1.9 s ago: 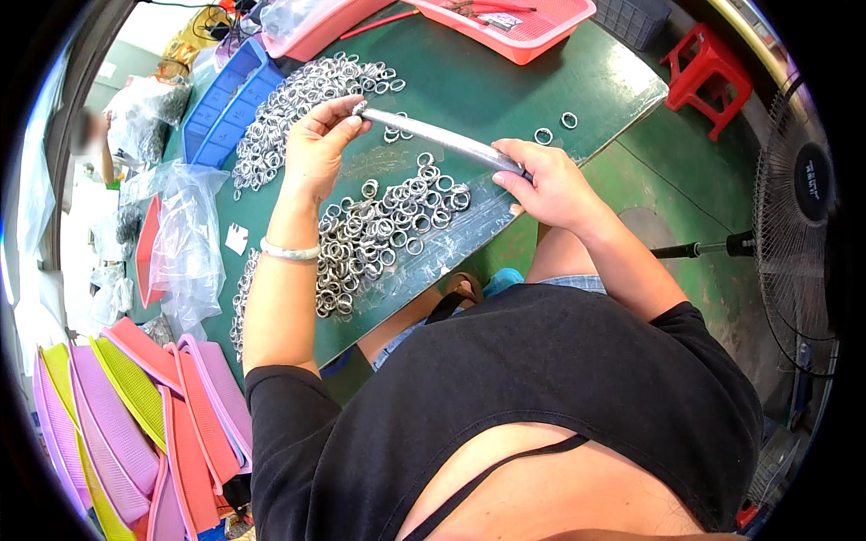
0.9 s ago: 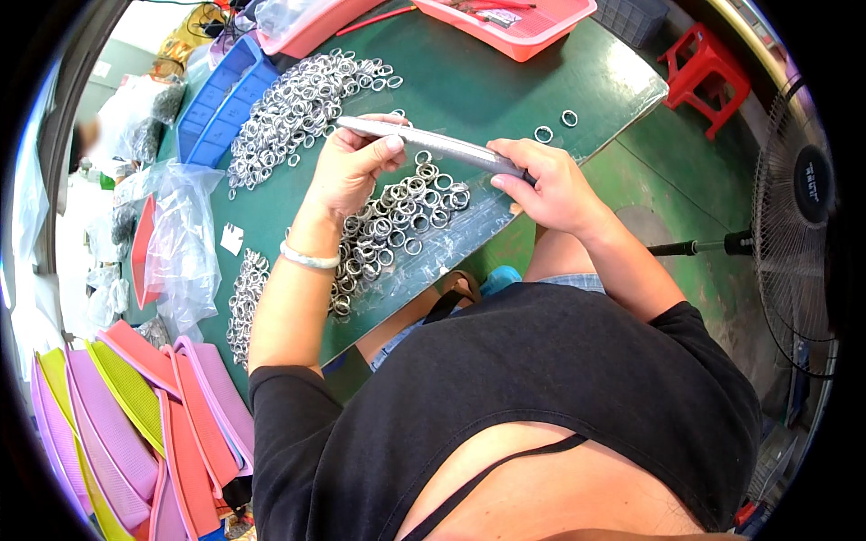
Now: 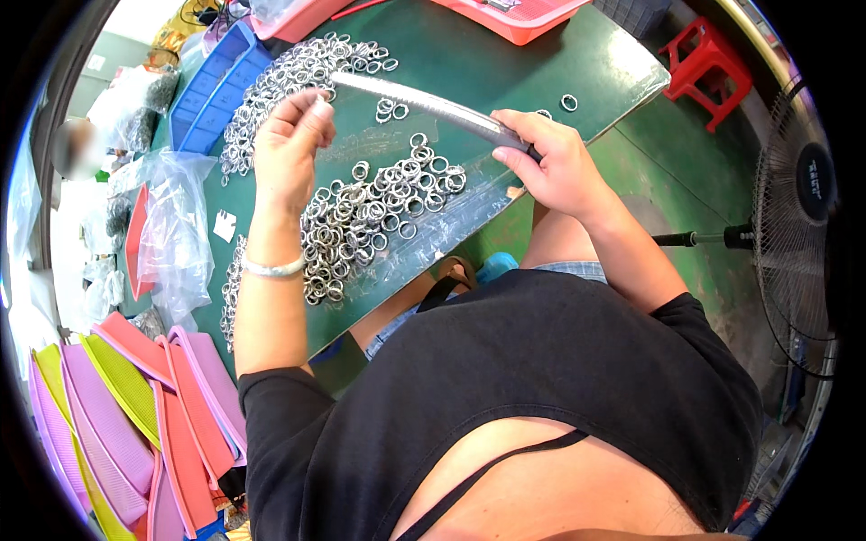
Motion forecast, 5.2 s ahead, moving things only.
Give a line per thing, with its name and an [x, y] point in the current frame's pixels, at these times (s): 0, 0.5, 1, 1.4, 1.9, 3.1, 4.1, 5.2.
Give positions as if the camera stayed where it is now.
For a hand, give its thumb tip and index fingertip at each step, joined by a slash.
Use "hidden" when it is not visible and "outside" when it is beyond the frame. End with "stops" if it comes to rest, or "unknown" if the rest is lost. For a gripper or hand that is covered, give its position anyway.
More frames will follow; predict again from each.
tapered metal ring sizing stick: [440, 107] [446, 107] [441, 107] [447, 105] [441, 113] [421, 126] [422, 129] [420, 136]
silver metal ring: hidden hidden [370, 129] [355, 109] [335, 114] [390, 118] [395, 123] [398, 131]
left hand: [328, 108]/[330, 98] [400, 184]/[390, 156] [375, 135]/[367, 116] [347, 123]/[355, 98] [325, 113]/[340, 108] [390, 133]/[394, 106] [393, 134]/[393, 110] [396, 144]/[396, 121]
right hand: [499, 154]/[496, 119] [495, 150]/[489, 124] [496, 152]/[487, 122] [500, 149]/[492, 123] [498, 156]/[488, 129] [488, 165]/[483, 129] [491, 171]/[485, 132] [494, 173]/[489, 134]

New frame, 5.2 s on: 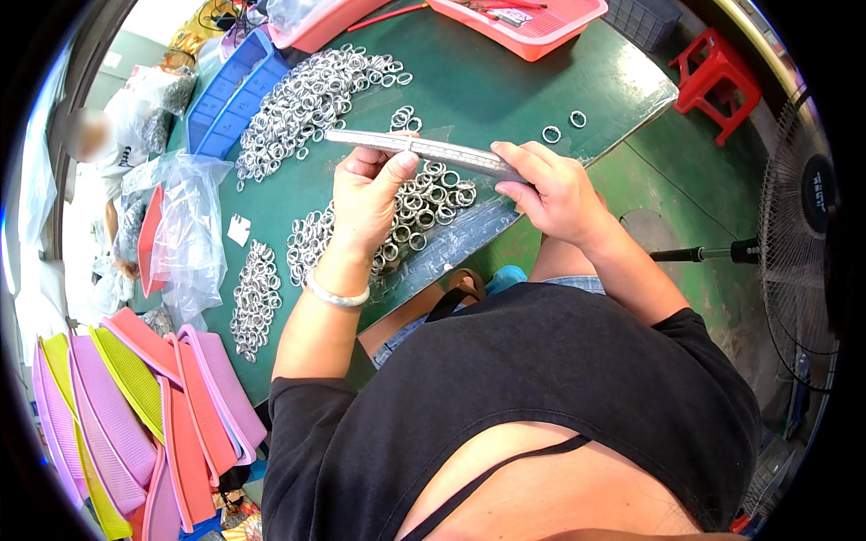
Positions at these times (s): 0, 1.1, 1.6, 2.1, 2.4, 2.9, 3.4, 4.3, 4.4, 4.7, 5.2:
tapered metal ring sizing stick: [432, 150] [434, 151] [431, 151] [539, 138] [598, 127] [597, 130] [554, 140] [447, 138] [445, 140] [432, 149] [500, 126]
silver metal ring: [410, 145] [405, 146] [403, 146] [420, 110] [534, 100] [544, 104] stops
left hand: [408, 157]/[409, 135] [414, 159]/[404, 142] [407, 156]/[407, 136] [414, 117]/[414, 106] [531, 114]/[534, 95] [401, 92]/[405, 88] [405, 135]/[411, 115] [416, 138]/[426, 121] [413, 140]/[423, 123] [393, 150]/[401, 130] [420, 173]/[409, 157]
right hand: [503, 188]/[498, 149] [513, 182]/[509, 144] [508, 185]/[505, 146] [584, 196]/[591, 162] [617, 187]/[626, 162] [618, 192]/[623, 167] [592, 201]/[594, 171] [514, 192]/[513, 152] [513, 193]/[510, 153] [502, 198]/[497, 158] [545, 182]/[547, 149]

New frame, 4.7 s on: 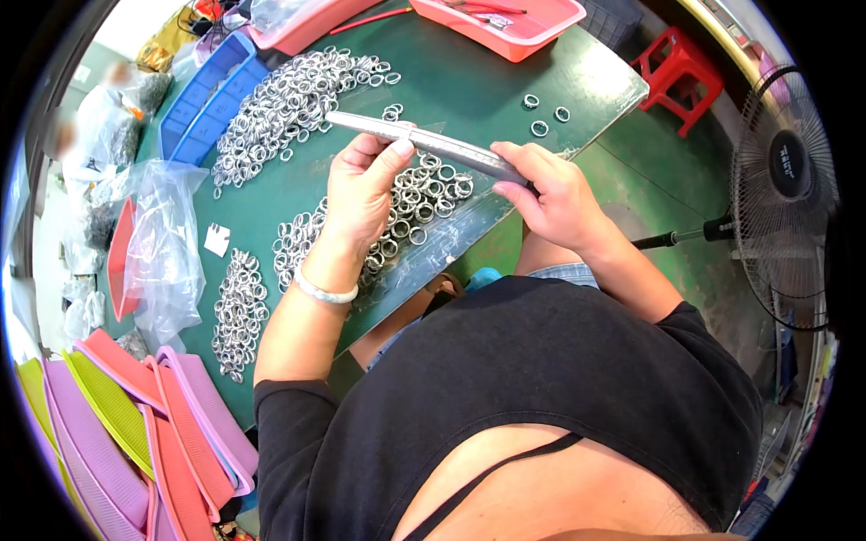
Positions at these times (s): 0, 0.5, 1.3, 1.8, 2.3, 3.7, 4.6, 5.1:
tapered metal ring sizing stick: [433, 142] [493, 121] [480, 133] [458, 133] [432, 137] [474, 139] [455, 136] [451, 133]
silver metal ring: hidden hidden [378, 113] [390, 110] [411, 128] hidden hidden hidden
silver metal ring: hidden hidden hidden hidden hidden [362, 134] [389, 111] [415, 119]
left hand: [396, 142]/[401, 123] [413, 170]/[400, 155] [383, 122]/[377, 109] [385, 109]/[393, 97] [402, 137]/[408, 113] [370, 140]/[361, 127] [384, 120]/[383, 90] [417, 132]/[419, 107]
right hand: [502, 188]/[498, 149] [538, 173]/[538, 142] [528, 177]/[525, 150] [515, 179]/[511, 151] [498, 183]/[497, 146] [523, 180]/[520, 156] [513, 179]/[511, 148] [512, 180]/[510, 144]

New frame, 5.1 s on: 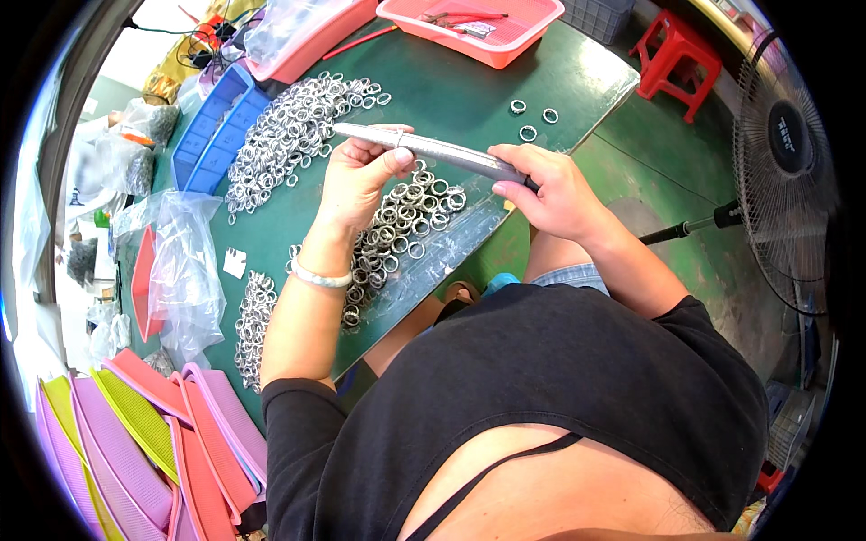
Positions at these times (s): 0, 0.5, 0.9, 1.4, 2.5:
left hand: [403, 152]/[404, 127] [413, 149]/[408, 133] [405, 157]/[407, 129] [403, 153]/[408, 132] [394, 157]/[399, 147]

